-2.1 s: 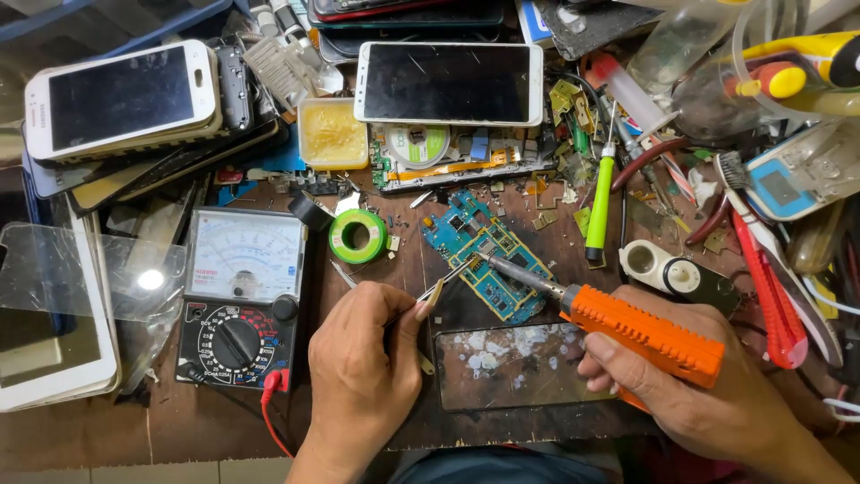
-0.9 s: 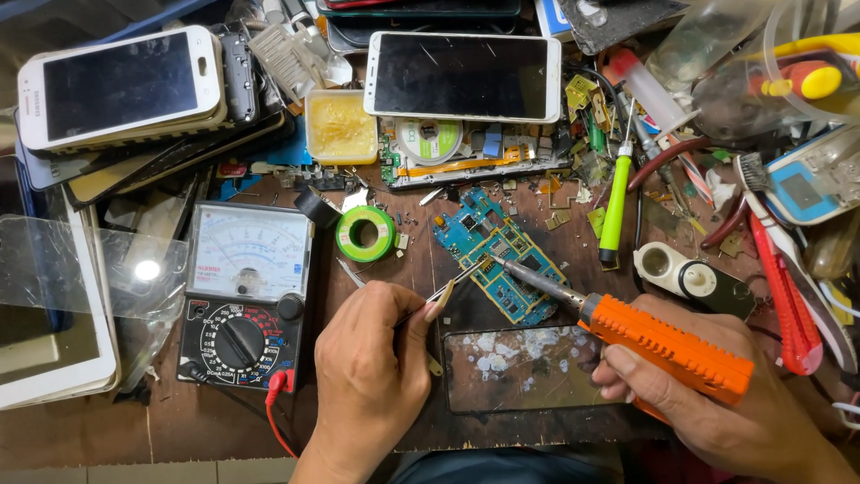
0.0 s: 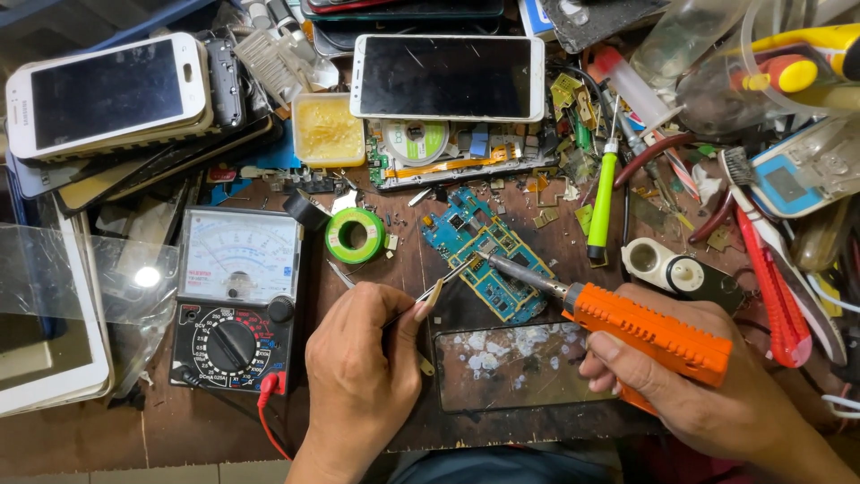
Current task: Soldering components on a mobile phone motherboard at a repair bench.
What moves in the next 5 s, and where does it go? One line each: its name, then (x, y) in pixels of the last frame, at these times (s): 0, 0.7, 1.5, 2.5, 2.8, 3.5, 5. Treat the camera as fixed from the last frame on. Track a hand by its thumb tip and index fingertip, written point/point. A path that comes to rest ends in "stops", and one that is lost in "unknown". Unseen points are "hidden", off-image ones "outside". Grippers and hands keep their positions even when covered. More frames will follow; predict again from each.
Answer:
orange soldering gun: (625, 323) (634, 332) (634, 328) (635, 329) (639, 332) (654, 341) (652, 337)
metal tweezers: (435, 288) (435, 289) (437, 296) (437, 306) (431, 302) (425, 296) (418, 296)
left hand: (415, 303)/(403, 320) (414, 302)/(405, 320) (418, 315)/(412, 329) (424, 320)/(412, 337) (419, 314)/(406, 332) (411, 308)/(401, 329) (407, 304)/(396, 329)
right hand: (596, 341)/(585, 353) (602, 352)/(575, 338) (605, 345)/(583, 347) (604, 347)/(586, 352) (612, 349)/(601, 359) (630, 345)/(604, 348) (608, 328)/(588, 349)

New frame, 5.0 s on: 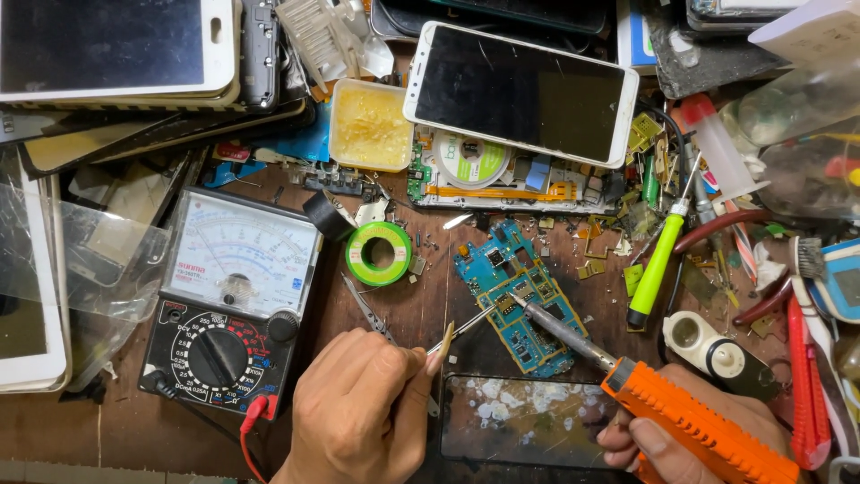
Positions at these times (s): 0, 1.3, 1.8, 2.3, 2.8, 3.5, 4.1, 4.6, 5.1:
orange soldering gun: (668, 410) (666, 409) (661, 414) (663, 420) (662, 424) (664, 422) (653, 422) stops
metal tweezers: (443, 346) (446, 342) (444, 342) (445, 341) (446, 338) (453, 341) (464, 332) stops
left hand: (431, 355)/(413, 378) (436, 354)/(415, 378) (434, 353)/(416, 377) (436, 351)/(415, 377) (438, 352)/(417, 372) (446, 356)/(423, 368) (450, 344)/(431, 360) stops
right hand: (624, 392)/(594, 404) (613, 410)/(581, 428) (622, 439)/(586, 457) (608, 448)/(576, 457) (609, 431)/(577, 435) (615, 410)/(588, 410) (630, 422)/(608, 427) (630, 434)/(602, 428) (626, 430)/(598, 426)

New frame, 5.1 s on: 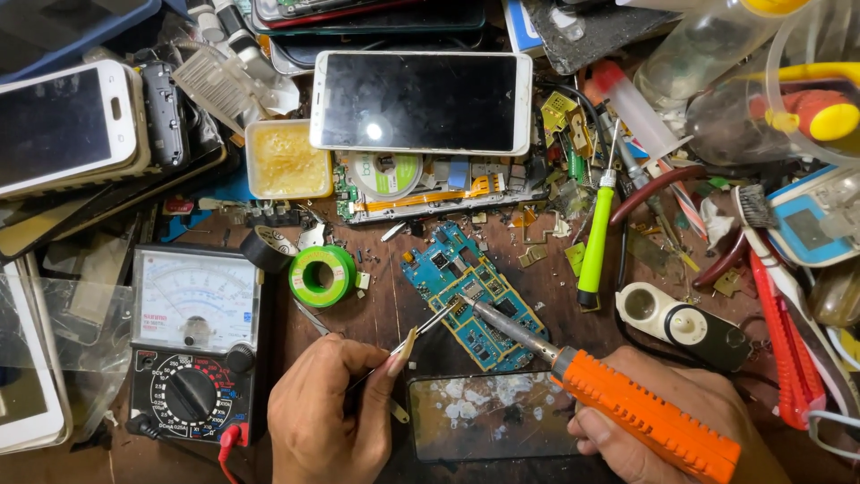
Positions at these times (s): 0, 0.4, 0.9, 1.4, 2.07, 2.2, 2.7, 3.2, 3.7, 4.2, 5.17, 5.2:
orange soldering gun: (617, 398) (616, 396) (623, 399) (628, 401) (639, 368) (639, 365) (637, 357) (639, 364) (636, 368) (633, 369) stops
right hand: (591, 413)/(571, 411) (591, 408)/(572, 413) (599, 413)/(575, 411) (614, 415)/(584, 416) (612, 391)/(591, 406) (615, 389)/(593, 413) (615, 378)/(595, 398) (614, 385)/(598, 414) (608, 388)/(598, 419) (604, 388)/(592, 420) stops

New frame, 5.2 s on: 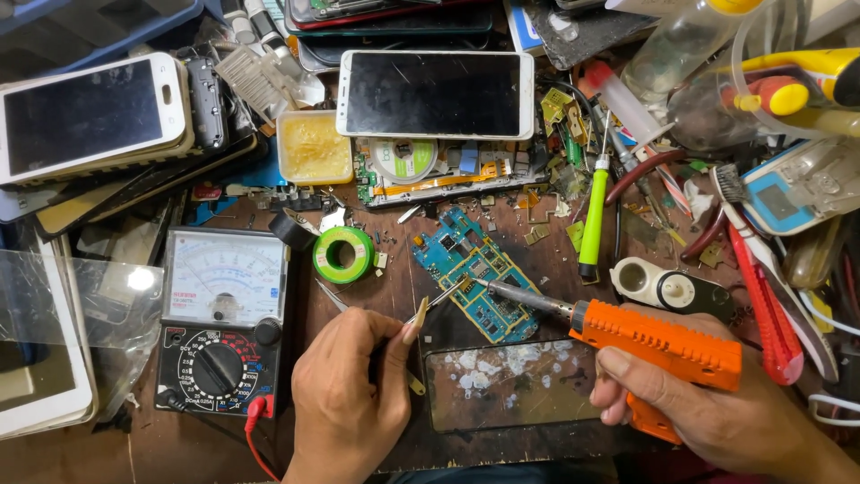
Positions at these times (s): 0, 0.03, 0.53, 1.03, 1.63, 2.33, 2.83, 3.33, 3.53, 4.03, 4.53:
metal tweezers: (421, 313) (420, 313) (424, 330) (437, 335) stops
left hand: (406, 326)/(395, 341) (406, 327)/(395, 341) (413, 351)/(400, 357) (429, 357)/(418, 350) (423, 349)/(409, 366) (422, 348)/(405, 376) (422, 347)/(405, 375) (420, 345)/(401, 381) (424, 348)/(405, 376) (432, 356)/(422, 360) (428, 356)/(418, 363)

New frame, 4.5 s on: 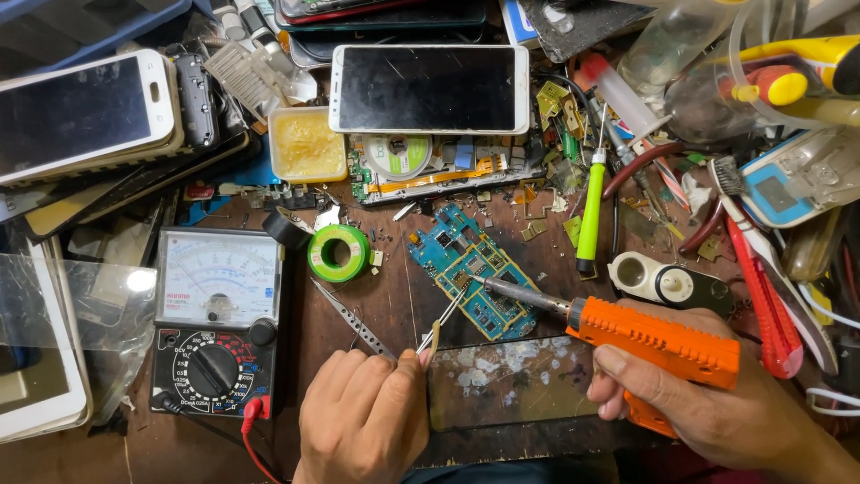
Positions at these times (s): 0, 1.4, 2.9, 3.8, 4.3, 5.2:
left hand: (423, 356)/(413, 363) (428, 355)/(407, 369) (433, 354)/(413, 379) (431, 356)/(412, 387) (427, 358)/(407, 377) (404, 352)/(388, 374)
right hand: (604, 355)/(594, 376) (605, 357)/(594, 381) (605, 358)/(601, 396) (605, 359)/(589, 362) (605, 357)/(593, 369) (601, 360)/(593, 380)

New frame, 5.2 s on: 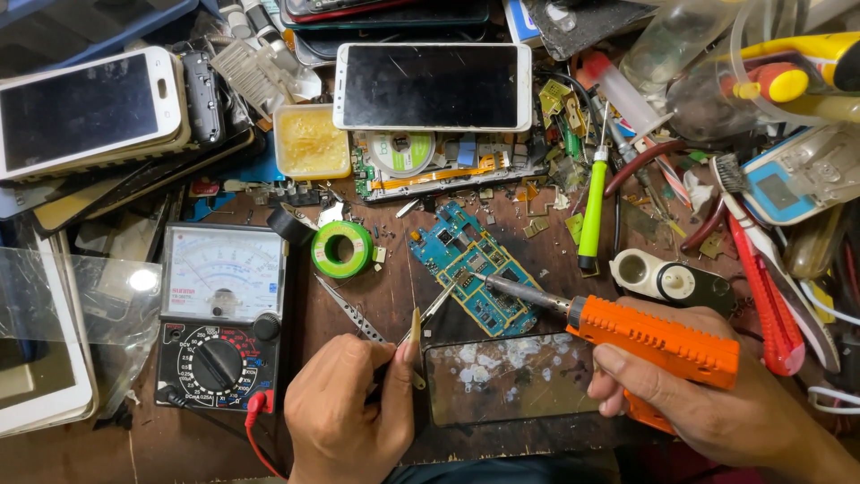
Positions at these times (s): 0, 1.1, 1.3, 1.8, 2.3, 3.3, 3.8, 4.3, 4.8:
left hand: (406, 346)/(390, 368) (412, 337)/(395, 355) (414, 335)/(407, 337) (401, 331)/(408, 340) (409, 327)/(400, 347) stops
right hand: (603, 355)/(594, 376) (603, 354)/(592, 368) (603, 355)/(595, 375) (602, 354)/(590, 363) (603, 356)/(589, 360) (603, 355)/(590, 369) (592, 355)/(576, 356) (590, 354)/(578, 370) (591, 353)/(571, 350)

